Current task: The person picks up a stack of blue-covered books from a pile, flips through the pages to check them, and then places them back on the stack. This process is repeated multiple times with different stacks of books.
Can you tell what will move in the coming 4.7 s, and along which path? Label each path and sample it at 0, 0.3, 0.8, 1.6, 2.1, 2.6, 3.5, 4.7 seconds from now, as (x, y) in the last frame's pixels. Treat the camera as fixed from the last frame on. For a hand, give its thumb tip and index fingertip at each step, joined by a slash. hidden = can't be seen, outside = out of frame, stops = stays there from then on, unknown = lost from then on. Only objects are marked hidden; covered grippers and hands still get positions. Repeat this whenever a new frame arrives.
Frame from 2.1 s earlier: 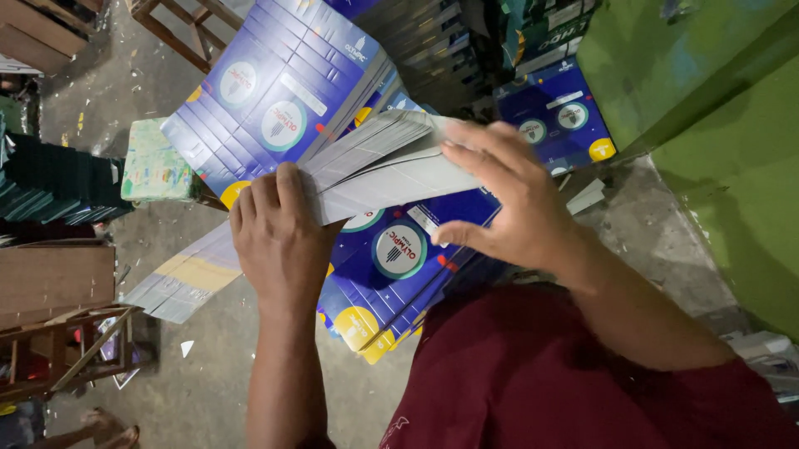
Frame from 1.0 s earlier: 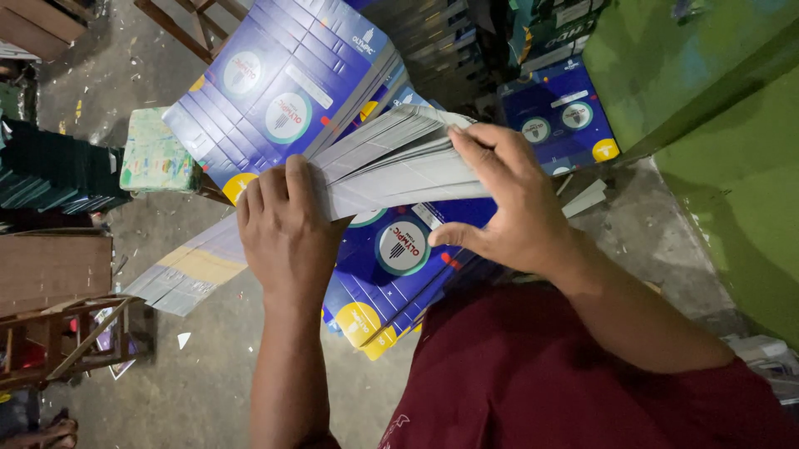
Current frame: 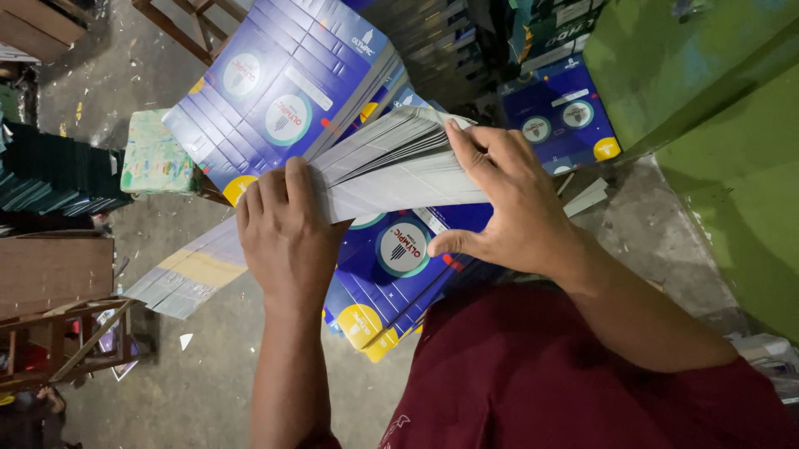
stack of blue Olympic printed covers: (340, 187) (340, 187) (339, 189) (338, 188) (340, 191) (339, 190) (341, 192) (334, 206)
left hand: (345, 204)/(299, 164) (345, 205)/(298, 164) (342, 207)/(302, 167) (342, 207)/(298, 164) (342, 209)/(303, 169) (341, 208)/(300, 167) (344, 210)/(301, 167) (365, 226)/(326, 139)
right hand: (429, 256)/(452, 124) (430, 256)/(451, 126) (431, 256)/(445, 112) (428, 259)/(447, 128) (429, 258)/(441, 114) (427, 264)/(446, 126) (425, 263)/(443, 122) (434, 112)/(409, 102)

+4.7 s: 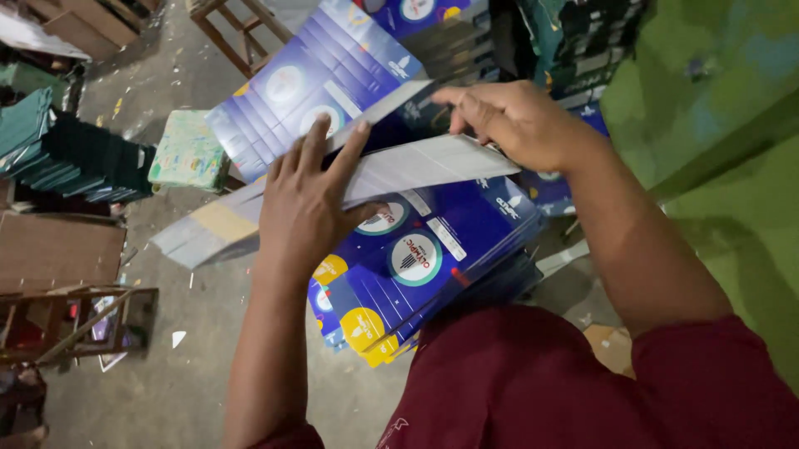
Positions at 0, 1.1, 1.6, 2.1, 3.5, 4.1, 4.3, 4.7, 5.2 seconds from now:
stack of blue Olympic printed covers: (356, 185) (383, 199) (378, 194) (398, 202) (395, 205) (413, 194) (307, 269) (272, 282) (335, 302)
left hand: (381, 210)/(359, 120) (263, 274)/(142, 298) (270, 262)/(273, 259) (273, 293)/(280, 282) (256, 305)/(268, 273) (243, 317)/(257, 285) (225, 344)/(235, 300) (278, 380)/(287, 357) (354, 369)/(375, 353)
right hand: (462, 107)/(438, 100) (492, 156)/(496, 135) (498, 129)/(522, 110) (567, 146)/(569, 146) (579, 122)/(556, 110) (538, 135)/(518, 113) unknown

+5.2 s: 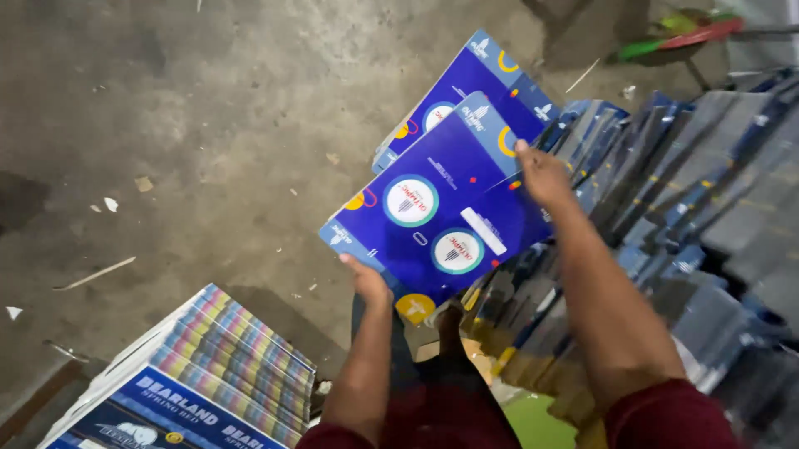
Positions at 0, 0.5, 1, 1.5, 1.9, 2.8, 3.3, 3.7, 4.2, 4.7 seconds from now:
stack of blue Olympic printed covers: (443, 210) (435, 150) (412, 138) outside stops
left hand: (344, 254)/(368, 251) (364, 207)/(377, 212) (346, 210)/(360, 206) (372, 212)/(379, 208) (681, 226)/(631, 219) (590, 370)/(551, 352) (608, 387)/(589, 347) (653, 366)/(638, 318) (680, 347)/(639, 322) outside/(766, 394)
right hand: (522, 144)/(521, 154) (508, 86)/(517, 89) (472, 103)/(490, 82) (587, 214)/(608, 148) outside outside (687, 436)/(669, 411) (669, 434)/(652, 414) (656, 439)/(632, 416) (684, 429)/(714, 434)

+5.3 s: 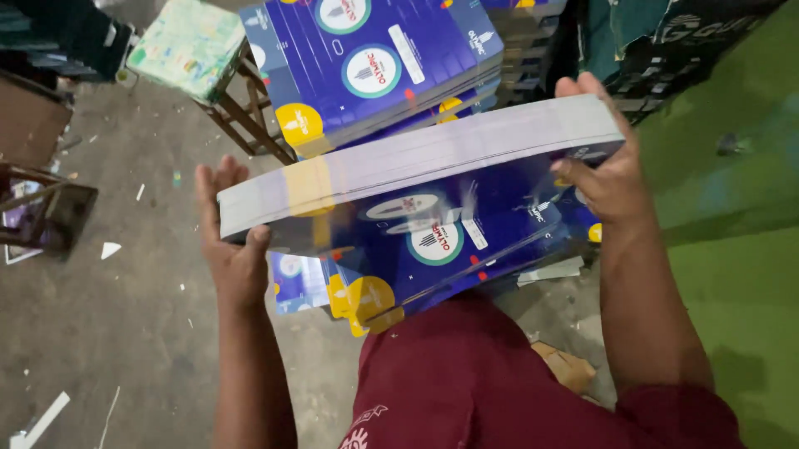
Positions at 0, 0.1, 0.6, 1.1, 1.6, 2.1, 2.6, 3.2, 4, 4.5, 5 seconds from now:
second stack of blue Olympic printed covers: (418, 187) (419, 179) (427, 159) (423, 177) (416, 168) (423, 188) (410, 166) (418, 160) (410, 164) (404, 176) (409, 181)
left hand: (266, 227)/(198, 165) (272, 222)/(206, 171) (270, 215)/(237, 170) (225, 251)/(218, 157) (259, 218)/(248, 175) (267, 220)/(247, 175) (279, 190)/(214, 165) (423, 181)/(366, 125) (425, 182)/(370, 122) (419, 191)/(375, 122) (481, 182)/(436, 97)
right hand: (557, 164)/(599, 74) (550, 157)/(595, 84) (589, 150)/(604, 91) (610, 184)/(588, 73) (580, 153)/(570, 96) (583, 190)/(582, 120) (545, 171)/(576, 116) (585, 125)/(635, 9) (516, 108)/(531, 98) (513, 114)/(517, 110) (508, 107)/(518, 104)

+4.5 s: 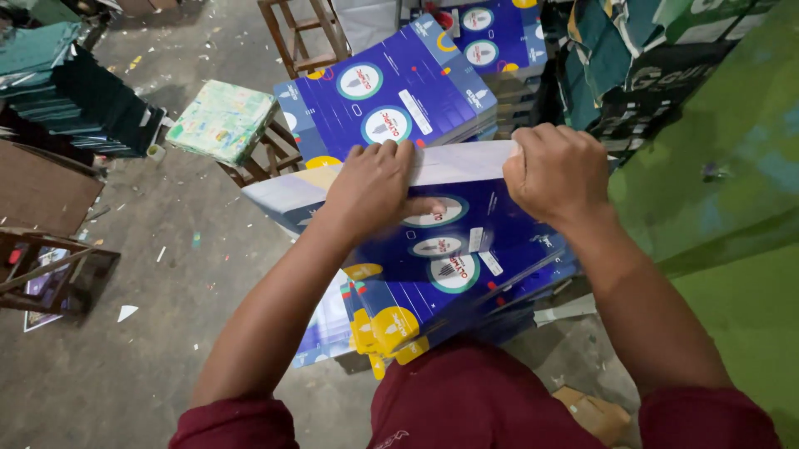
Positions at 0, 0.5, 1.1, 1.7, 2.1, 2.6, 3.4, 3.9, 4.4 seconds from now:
second stack of blue Olympic printed covers: (427, 200) (431, 204) (454, 189) (466, 178) (473, 180) (481, 185) (525, 172) stops
left hand: (440, 213)/(404, 157) (493, 205)/(454, 137) (513, 193)/(479, 147) (515, 189)/(485, 151) (526, 188)/(493, 150) (509, 202)/(496, 166) (518, 200)/(498, 153) (518, 200)/(497, 154) (511, 202)/(497, 154)
right hand: (517, 148)/(521, 146) (513, 143)/(521, 141) (611, 79)/(563, 78) (666, 228)/(632, 184) (658, 172)/(597, 145) (681, 237)/(679, 177) (667, 249)/(673, 188) (657, 249)/(667, 195) (642, 238)/(667, 184)

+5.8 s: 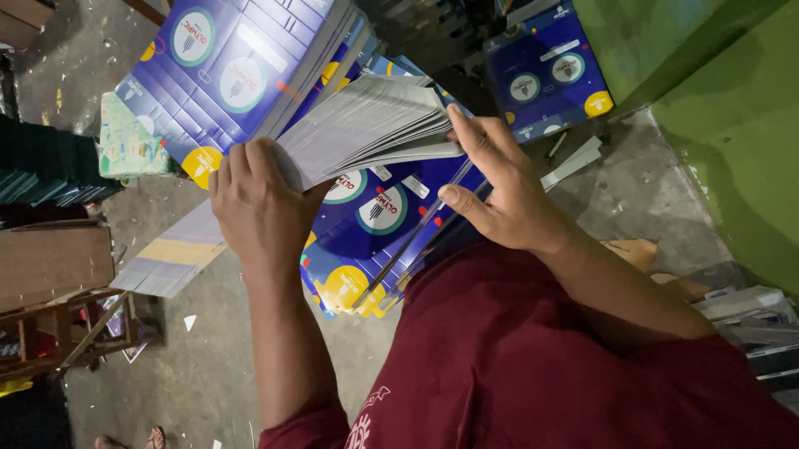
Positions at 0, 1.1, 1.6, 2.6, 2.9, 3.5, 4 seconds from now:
right hand: (440, 193)/(453, 107) (434, 202)/(447, 113) (437, 202)/(447, 115) (430, 195)/(442, 107) (433, 199)/(444, 111) (423, 200)/(437, 100) (426, 205)/(439, 109)

